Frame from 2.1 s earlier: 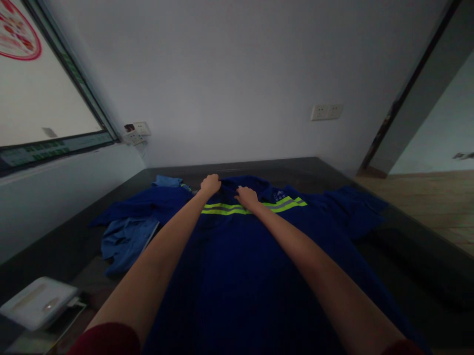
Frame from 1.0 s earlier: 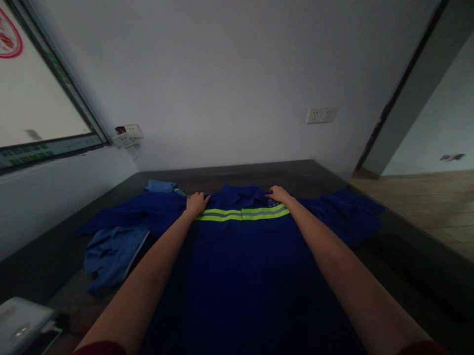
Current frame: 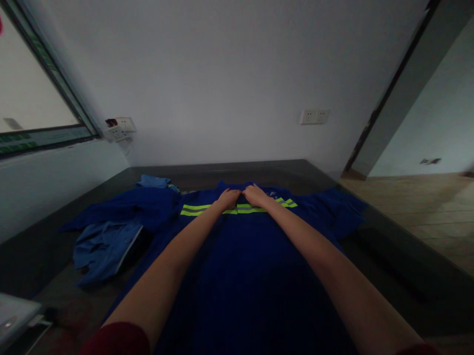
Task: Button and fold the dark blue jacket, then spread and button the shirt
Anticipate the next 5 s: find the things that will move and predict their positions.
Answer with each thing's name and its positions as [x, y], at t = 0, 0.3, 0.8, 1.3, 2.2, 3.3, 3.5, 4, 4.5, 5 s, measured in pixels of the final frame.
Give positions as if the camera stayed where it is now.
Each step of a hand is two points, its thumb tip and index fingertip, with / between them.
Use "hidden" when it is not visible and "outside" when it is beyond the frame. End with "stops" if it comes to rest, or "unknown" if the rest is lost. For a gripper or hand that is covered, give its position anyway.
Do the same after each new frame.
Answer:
left hand: [235, 199]/[243, 194] [232, 197]/[236, 196] [233, 204]/[236, 204] [235, 205]/[237, 203] [233, 211]/[239, 203] [239, 213]/[243, 203] [239, 212]/[243, 202] [220, 181]/[219, 179] [222, 180]/[222, 182] [223, 183]/[223, 183]
right hand: [245, 195]/[243, 197] [245, 196]/[243, 198] [247, 194]/[244, 195] [245, 197]/[243, 197] [242, 214]/[239, 206] [280, 189]/[283, 189] [281, 189]/[282, 188] [252, 177]/[254, 179] [253, 178]/[253, 177] [252, 179]/[253, 181]

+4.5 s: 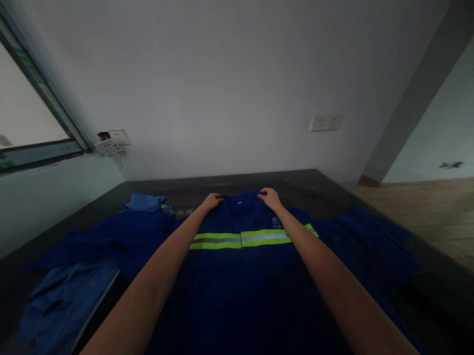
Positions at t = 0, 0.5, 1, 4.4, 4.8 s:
dark blue jacket with reflective stripes: [243, 288] [244, 293] [245, 292] [245, 303] [247, 296]
left hand: [223, 198]/[223, 201] [224, 202]/[224, 201] [223, 198]/[224, 196] [90, 236]/[91, 227] [169, 221]/[174, 215]
right hand: [259, 195]/[259, 194] [258, 197]/[259, 199] [261, 195]/[261, 196] [209, 224]/[212, 216] [228, 208]/[225, 205]

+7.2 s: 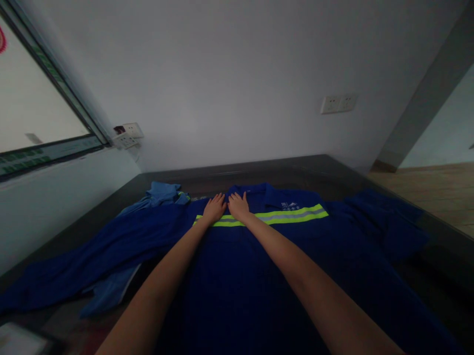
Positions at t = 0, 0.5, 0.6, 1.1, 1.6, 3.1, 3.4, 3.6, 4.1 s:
left hand: [226, 203]/[226, 195] [223, 200]/[224, 192] [224, 199]/[227, 191] [287, 201]/[289, 192] [299, 210]/[298, 201] [298, 211]/[298, 202] [299, 211]/[298, 202] [298, 210]/[297, 201] [343, 223]/[350, 218]
right hand: [230, 202]/[227, 197] [235, 197]/[231, 189] [250, 193]/[244, 189] unknown

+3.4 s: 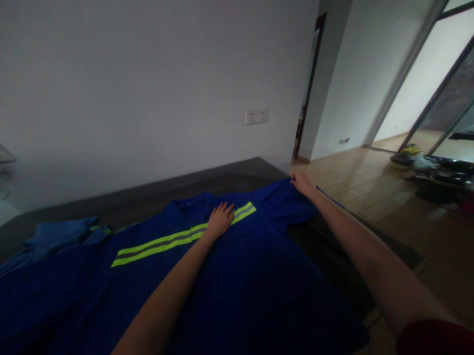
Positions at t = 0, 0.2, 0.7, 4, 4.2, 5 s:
dark blue jacket with reflective stripes: [207, 279] [205, 279] [206, 282] [202, 284] [192, 297] [196, 299]
left hand: [233, 212]/[233, 204] [233, 212]/[233, 204] [260, 215]/[265, 209] outside outside [137, 295]/[148, 263]

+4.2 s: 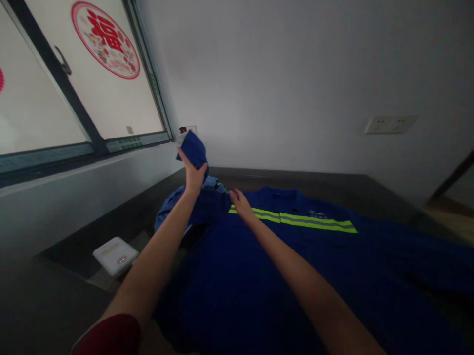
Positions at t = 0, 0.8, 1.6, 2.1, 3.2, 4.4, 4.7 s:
dark blue jacket with reflective stripes: [281, 261] [280, 266] [278, 264] [279, 264] [276, 248] [278, 252] [279, 251]
left hand: [207, 165]/[183, 148] [248, 235]/[259, 219] [212, 224]/[216, 219] [211, 224]/[213, 217] [207, 223]/[212, 221] [228, 236]/[228, 221] [226, 240]/[227, 225]
right hand: [230, 193]/[234, 189] [313, 218]/[319, 208] [352, 234]/[345, 228] [353, 237]/[350, 231] [226, 194]/[225, 192] [219, 207]/[222, 201] [218, 204]/[224, 197]

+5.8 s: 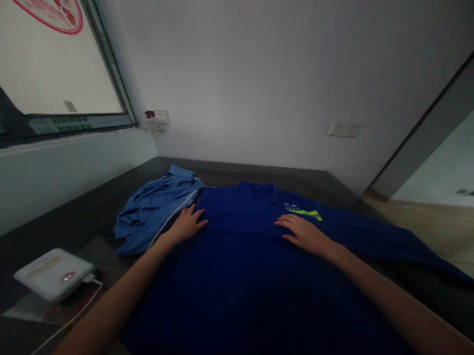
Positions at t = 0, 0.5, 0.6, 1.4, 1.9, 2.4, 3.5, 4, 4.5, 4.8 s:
dark blue jacket with reflective stripes: [256, 248] [257, 247] [257, 251] [262, 253] [261, 249] [262, 249] hidden [254, 249] [266, 252] [268, 252]
left hand: [207, 219]/[203, 208] [218, 202]/[213, 194] [218, 202]/[215, 194] [222, 201]/[224, 192] [264, 222]/[265, 210] [264, 222]/[265, 210] unknown
right hand: [284, 233]/[273, 224] [306, 239]/[291, 231] [309, 239]/[293, 230] [322, 246]/[302, 232] [285, 233]/[283, 217] [294, 226]/[290, 216] [395, 234]/[392, 238] [392, 221]/[396, 220] unknown

